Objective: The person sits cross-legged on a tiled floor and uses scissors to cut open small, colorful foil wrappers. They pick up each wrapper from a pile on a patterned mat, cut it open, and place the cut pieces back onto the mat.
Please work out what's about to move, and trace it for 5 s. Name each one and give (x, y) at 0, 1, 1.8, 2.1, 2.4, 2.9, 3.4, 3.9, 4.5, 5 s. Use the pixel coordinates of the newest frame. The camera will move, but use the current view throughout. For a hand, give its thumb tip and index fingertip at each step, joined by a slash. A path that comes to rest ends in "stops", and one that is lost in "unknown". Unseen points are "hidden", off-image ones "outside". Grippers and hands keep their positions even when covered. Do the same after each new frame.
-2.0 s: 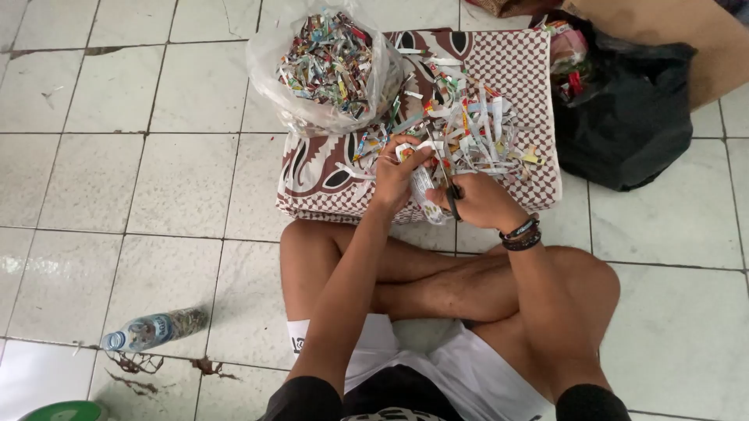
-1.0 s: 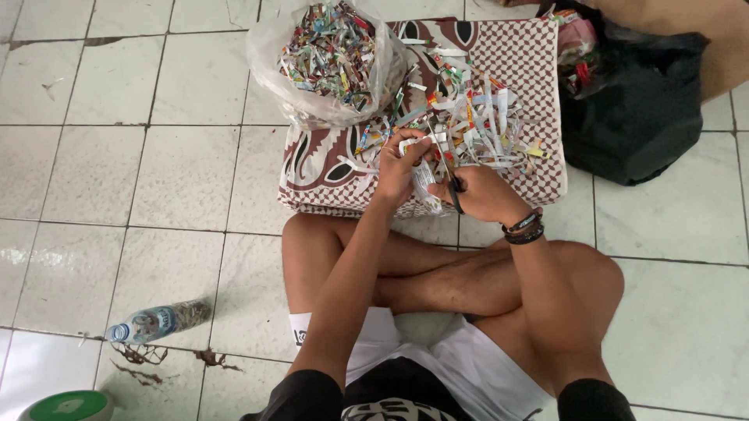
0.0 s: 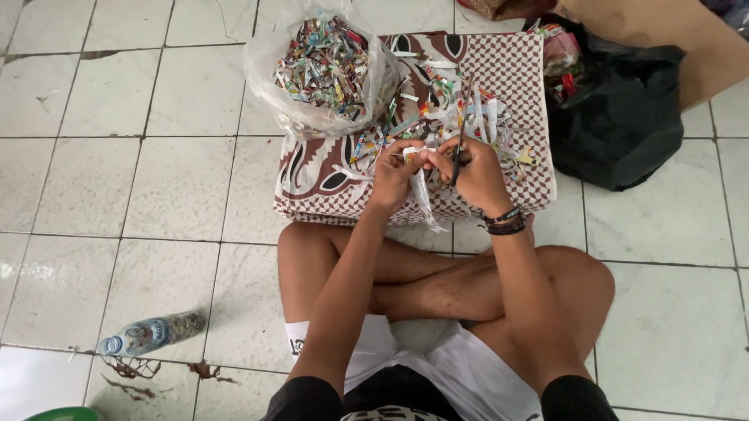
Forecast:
black-handled scissors: (460, 141) (463, 141) (495, 131) (468, 140) (467, 143) (447, 175) (442, 177) (448, 167) (448, 169) (494, 146)
white printed foil wrapper: (421, 187) (426, 185) (413, 188) (414, 190) (414, 192) (421, 188) (414, 197) (423, 190) (426, 179) (461, 148)
left hand: (428, 153)/(424, 142) (425, 151)/(421, 136) (417, 145)/(416, 135) (415, 149)/(421, 141) (426, 151)/(426, 148) (414, 146)/(418, 146) (426, 152)/(425, 151) (415, 145)/(419, 143) (412, 146)/(415, 142) (407, 145)/(417, 134)
right hand: (433, 152)/(434, 151) (442, 150)/(441, 149) (466, 136)/(468, 136) (447, 151)/(444, 149) (440, 154)/(443, 155) (434, 192)/(443, 206) (421, 194)/(450, 210) (430, 184)/(439, 196) (434, 193)/(437, 189) (464, 163)/(468, 159)

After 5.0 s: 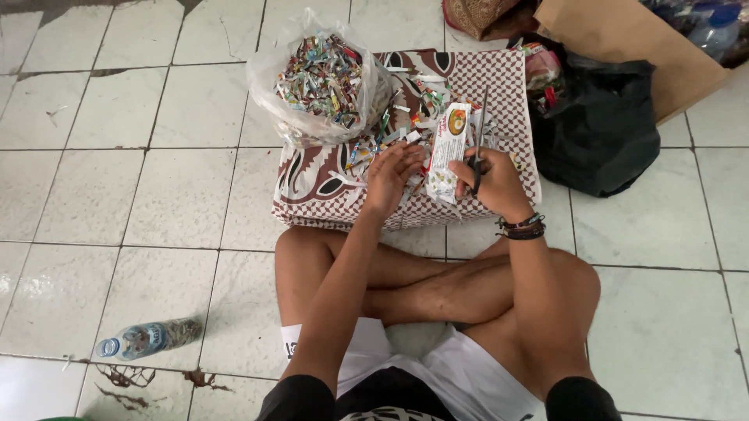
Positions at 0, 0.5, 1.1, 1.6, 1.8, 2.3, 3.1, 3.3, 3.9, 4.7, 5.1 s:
black-handled scissors: (479, 150) (462, 152) (435, 172) (441, 178) (446, 160) (454, 152) (466, 146) (472, 146) (521, 141) (497, 137) (501, 134)
white printed foil wrapper: (448, 152) (437, 152) (413, 159) (408, 169) (411, 168) stops
left hand: (399, 151)/(408, 141) (402, 150)/(407, 151) (408, 155)/(406, 158) (400, 163)/(392, 167) (408, 165)/(395, 170) (416, 164)/(402, 164) (416, 159)/(404, 158) (418, 161)/(405, 159) (422, 161)/(409, 161) (410, 153)/(405, 152) (409, 152)/(405, 150)
right hand: (451, 165)/(456, 162) (437, 170)/(443, 170) (419, 190)/(426, 192) (434, 196)/(436, 203) (427, 178)/(434, 181) (428, 162)/(427, 160) (431, 153)/(434, 151) (432, 148)/(435, 148) (475, 128)/(480, 125) (463, 140)/(464, 141) (468, 145)/(468, 139)

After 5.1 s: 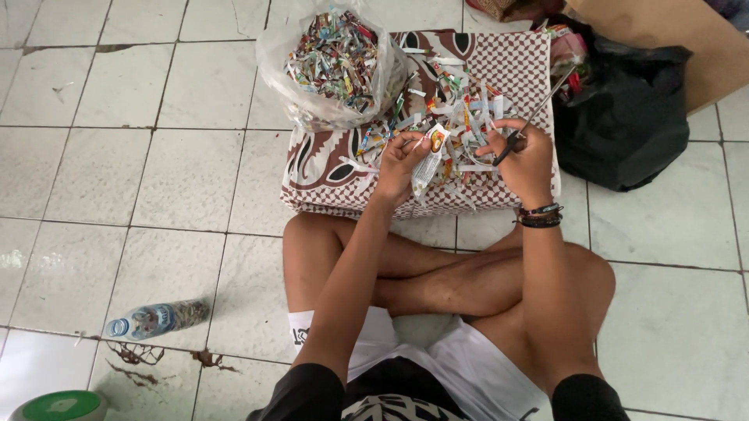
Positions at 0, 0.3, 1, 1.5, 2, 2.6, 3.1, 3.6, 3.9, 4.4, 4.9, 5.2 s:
black-handled scissors: (525, 124) (531, 124) (493, 145) (478, 172) (478, 168) (484, 157) (474, 177) (474, 179) (475, 180) (475, 180) (478, 176) (486, 167)
white printed foil wrapper: (429, 158) (430, 158) (430, 154) (430, 158) (432, 157) (424, 158) (426, 156) (423, 169) (422, 170) stops
left hand: (425, 141)/(421, 138) (424, 142)/(422, 138) (424, 140)/(421, 134) (432, 143)/(428, 135) (429, 142)/(428, 136) (431, 146)/(428, 143) (435, 149)/(434, 146) (439, 154)/(437, 153) (441, 154)/(438, 153) (444, 159)/(440, 158) (432, 146)/(432, 153) (433, 145)/(433, 152)
right hand: (490, 135)/(490, 129) (497, 135)/(494, 134) (470, 157)/(472, 154) (456, 190)/(466, 192) (459, 188)/(469, 189) (461, 175)/(470, 178) (460, 199)/(466, 197) (457, 197)/(463, 192) (461, 198)/(467, 193) (462, 198)/(464, 193) (463, 193)/(468, 190) (468, 183)/(473, 184)

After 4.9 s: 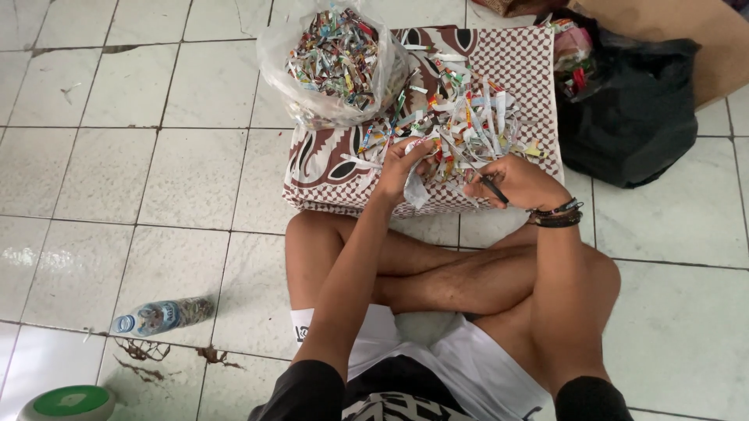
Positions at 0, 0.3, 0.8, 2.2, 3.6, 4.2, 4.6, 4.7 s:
black-handled scissors: (477, 173) (485, 163) (485, 159) (471, 175) (469, 163) (475, 146) (496, 166) (484, 168)
white printed foil wrapper: (415, 171) (416, 168) (418, 159) (421, 167) (421, 154) (413, 151) (405, 146) (405, 145)
left hand: (431, 143)/(431, 150) (432, 141)/(433, 148) (432, 141)/(432, 150) (446, 157)/(438, 160) (430, 141)/(430, 146) (418, 138)/(423, 143) (409, 133)/(418, 139) (410, 134)/(418, 140)
right hand: (463, 190)/(468, 186) (468, 180)/(473, 181) (465, 175)/(469, 190) (457, 197)/(461, 194) (470, 182)/(474, 180) (455, 166)/(467, 158) (469, 184)/(489, 181) (461, 185)/(483, 185)

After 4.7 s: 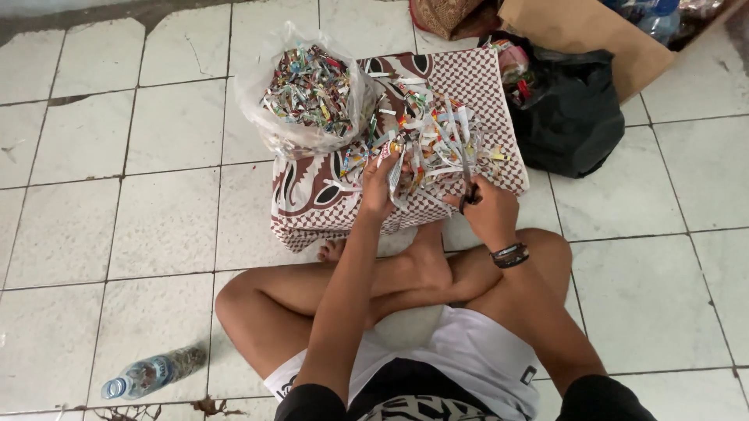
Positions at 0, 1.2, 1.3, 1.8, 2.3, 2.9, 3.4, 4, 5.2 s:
black-handled scissors: (467, 175) (453, 179) (443, 181) (452, 164) (454, 174) (460, 195) (455, 212) (521, 235) (473, 259)
left hand: (397, 152)/(405, 157) (404, 155)/(401, 149) (404, 157)/(400, 151) (400, 157)/(398, 149) (402, 155)/(399, 149) (400, 158)/(397, 151) (403, 161)/(399, 155) (409, 162)/(402, 155) (410, 164)/(409, 169)
right hand: (449, 193)/(468, 190) (449, 197)/(452, 182) (433, 200)/(450, 184) (460, 185)/(459, 169) (447, 192)/(456, 190) (446, 209)/(452, 208) (435, 226)/(448, 224) (487, 239)/(498, 238) (449, 271)/(457, 279)

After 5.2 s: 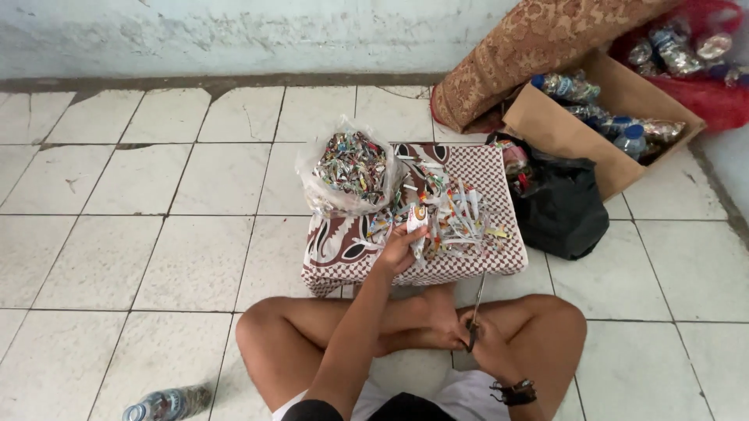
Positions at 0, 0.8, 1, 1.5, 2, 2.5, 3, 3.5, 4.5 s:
black-handled scissors: (475, 313) (461, 269) (450, 268) (453, 234) (449, 226) (456, 235) (473, 236) (455, 261) (459, 251)
white printed foil wrapper: (417, 229) (430, 216) (425, 207) (414, 214) (406, 218) (426, 199) (414, 194) (422, 196) (431, 211)
left hand: (427, 229)/(425, 233) (440, 219)/(436, 220) (437, 205)/(435, 207) (415, 193)/(419, 189) (409, 196)/(407, 193) (434, 199)/(432, 204) (428, 190)/(423, 195) (433, 205)/(429, 211) (441, 219)/(439, 217)
right hand: (454, 322)/(460, 330) (446, 265)/(443, 281) (437, 272)/(437, 286) (426, 236)/(427, 232) (420, 225)/(423, 220) (429, 243)/(438, 230) (450, 239)/(457, 232) (442, 255)/(437, 262) (452, 257)/(442, 273)

